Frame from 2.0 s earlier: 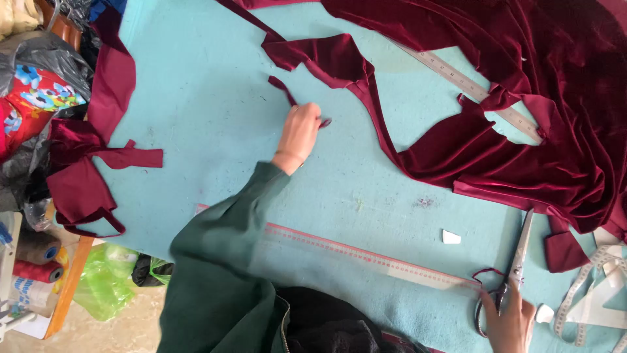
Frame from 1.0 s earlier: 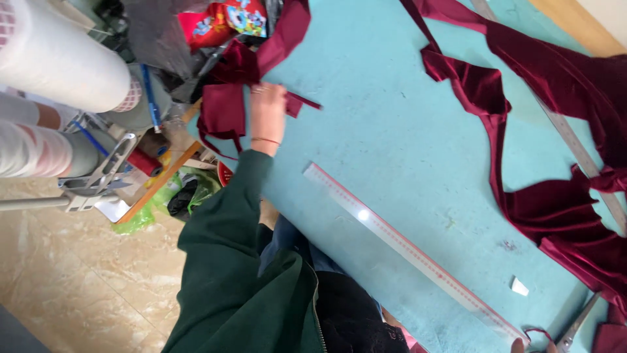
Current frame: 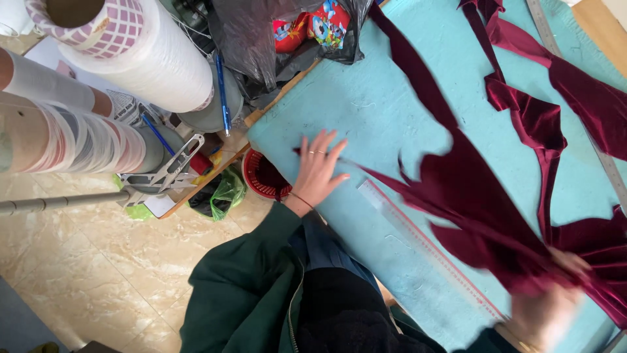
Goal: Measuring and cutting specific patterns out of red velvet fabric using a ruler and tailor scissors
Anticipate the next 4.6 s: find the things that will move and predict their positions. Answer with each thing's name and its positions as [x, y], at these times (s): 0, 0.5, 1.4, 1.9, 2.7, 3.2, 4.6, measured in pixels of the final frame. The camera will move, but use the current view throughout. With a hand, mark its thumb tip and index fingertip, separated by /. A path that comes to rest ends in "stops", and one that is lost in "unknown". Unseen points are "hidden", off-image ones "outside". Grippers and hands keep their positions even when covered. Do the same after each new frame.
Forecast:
long jagged red velvet offcut: [470, 206] [503, 265] [369, 239] [248, 201] hidden hidden hidden
large red velvet remnant: [578, 167] [578, 167] [578, 167] [578, 167] [578, 167] outside [480, 137]
left hand: [351, 176]/[345, 142] [399, 177]/[421, 153] [364, 249]/[379, 225] [241, 190]/[241, 190] [308, 191]/[303, 186] [491, 223]/[516, 194] [462, 193]/[469, 173]
right hand: [540, 274]/[569, 258] [570, 298]/[593, 298] [383, 248]/[392, 233] [333, 259]/[326, 236] [493, 280]/[514, 265] [598, 261]/[605, 252] [480, 215]/[485, 219]

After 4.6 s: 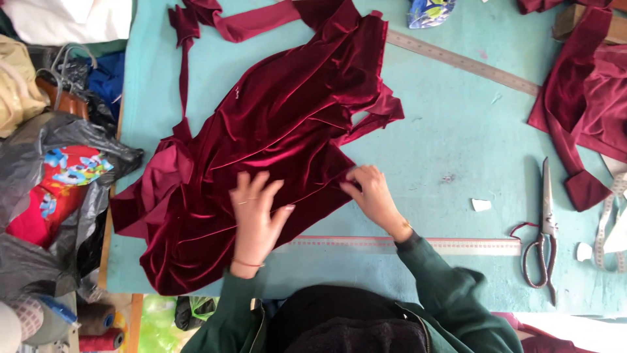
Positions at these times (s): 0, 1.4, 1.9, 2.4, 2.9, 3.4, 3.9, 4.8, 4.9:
large red velvet remnant: [265, 147] [318, 198] [332, 116] [246, 31] [246, 62] [250, 88] stops
small red velvet offcut: [380, 113] [380, 113] [380, 113] [380, 113] [380, 113] [469, 146] [445, 172] [191, 332] [194, 326]
left hand: [290, 204]/[281, 183] [232, 266]/[234, 244] [54, 48]/[76, 31] outside [136, 140]/[135, 114] [325, 164]/[330, 128] [375, 195]/[377, 199] [197, 332]/[184, 323] [202, 319]/[193, 313]

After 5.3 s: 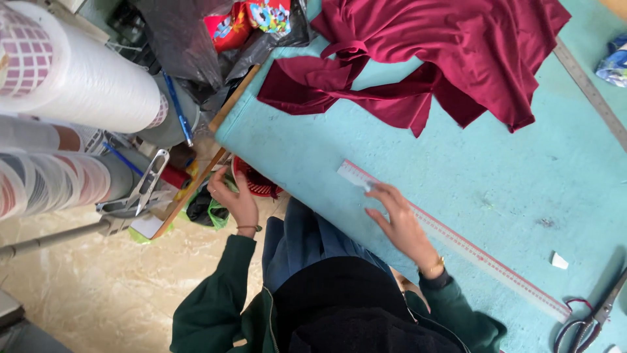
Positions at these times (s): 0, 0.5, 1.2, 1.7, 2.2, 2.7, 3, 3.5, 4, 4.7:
large red velvet remnant: [451, 49] [438, 47] [445, 126] [449, 127] [438, 128] [449, 141] [434, 143] [436, 144] [437, 146] [451, 155]
left hand: [238, 172]/[226, 167] [336, 117]/[333, 112] [397, 190]/[383, 173] [406, 139]/[401, 139] [355, 81]/[344, 85] [471, 254]/[455, 246] [575, 335]/[592, 350] [554, 256]/[571, 256] [562, 211]/[574, 202] [403, 81]/[388, 55]
right hand: [366, 210]/[363, 194] [352, 136]/[350, 114] outside [561, 257]/[577, 241] [504, 200]/[542, 177] [510, 205]/[525, 184] [509, 202]/[525, 182] [510, 204]/[526, 183] [510, 204]/[526, 184] [581, 224]/[581, 216]

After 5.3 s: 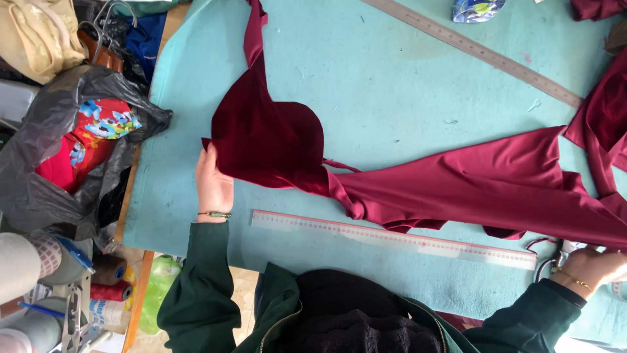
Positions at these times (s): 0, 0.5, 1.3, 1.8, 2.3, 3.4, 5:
large red velvet remnant: [392, 186] [410, 182] [360, 190] [376, 199] [478, 6] outside outside
clear ruler with red edge: [392, 239] [392, 239] [392, 239] [392, 239] [392, 239] [394, 241] [405, 245]
wide red velvet band: [600, 147] [600, 147] [600, 147] [600, 147] [600, 147] outside [591, 18]
left hand: [211, 139]/[218, 135] [361, 193]/[365, 195] [300, 135]/[291, 116] [399, 211]/[404, 204] [358, 231]/[354, 209] [361, 246]/[352, 228] [353, 244]/[339, 227]
right hand: [617, 232]/[620, 215] [455, 203]/[452, 202] [391, 226]/[405, 174] [382, 218]/[382, 199] outside outside outside

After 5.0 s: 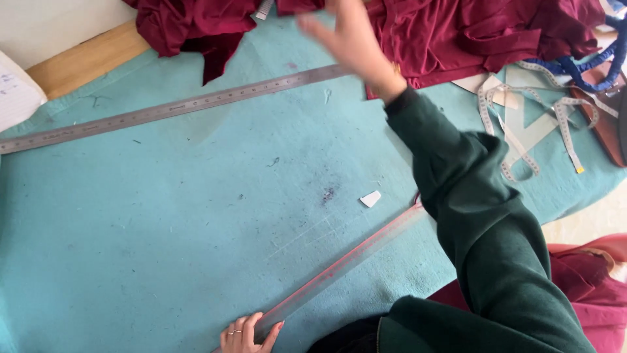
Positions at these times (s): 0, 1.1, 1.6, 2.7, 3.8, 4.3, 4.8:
clear ruler with red edge: [328, 277] [192, 138] stops
tailor scissors: [442, 178] [442, 178] [445, 176] [507, 145] stops
rounded white tailor's chalk: hidden [496, 176] [539, 176] stops
tiny red velvet sliver: [422, 191] [422, 191] [422, 191] [443, 177] hidden hidden hidden
folded burgundy cloth: [583, 299] [583, 299] [583, 299] [583, 299] [583, 299] [583, 299] [604, 331]
left hand: [280, 320]/[258, 315] [231, 176]/[206, 162] [249, 242]/[228, 222] [225, 301]/[204, 289] outside outside [453, 319]/[451, 310]
right hand: [306, 48]/outside [495, 171]/[509, 171] [436, 195]/[457, 173] [444, 183]/[443, 186] outside [413, 330]/[418, 315] [540, 270]/[566, 260]

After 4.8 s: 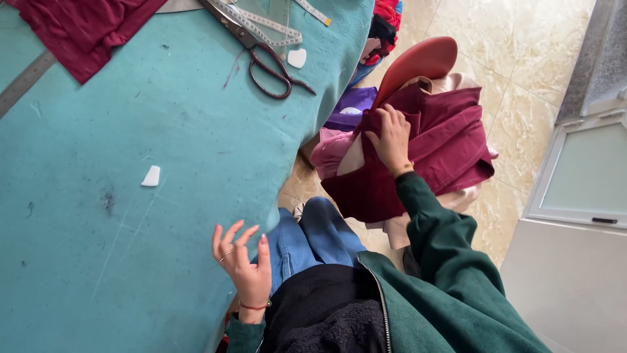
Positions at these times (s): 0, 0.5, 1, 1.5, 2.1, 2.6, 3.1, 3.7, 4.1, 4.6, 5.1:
folded burgundy cloth: [426, 152] [423, 167] [428, 171] [435, 162] [435, 162] [435, 162] [435, 162] [435, 162] [435, 162] hidden hidden
long crimson lining fabric: hidden hidden hidden hidden [382, 115] [184, 198] outside outside outside outside outside
left hand: [261, 237]/[256, 231] [270, 207]/[269, 202] [275, 209]/[274, 203] [259, 226]/[257, 221] [248, 238]/[247, 232] [191, 295]/[168, 283] outside outside outside [24, 352]/outside outside
right hand: [367, 134]/[376, 113] [441, 160]/[442, 153] [417, 161]/[413, 148] [356, 133]/[367, 128] [416, 95]/[412, 98] [184, 222]/[163, 218] [138, 350]/[91, 336] [67, 185]/[15, 192] [80, 198]/[20, 163] [168, 100]/[154, 92] [9, 323]/outside

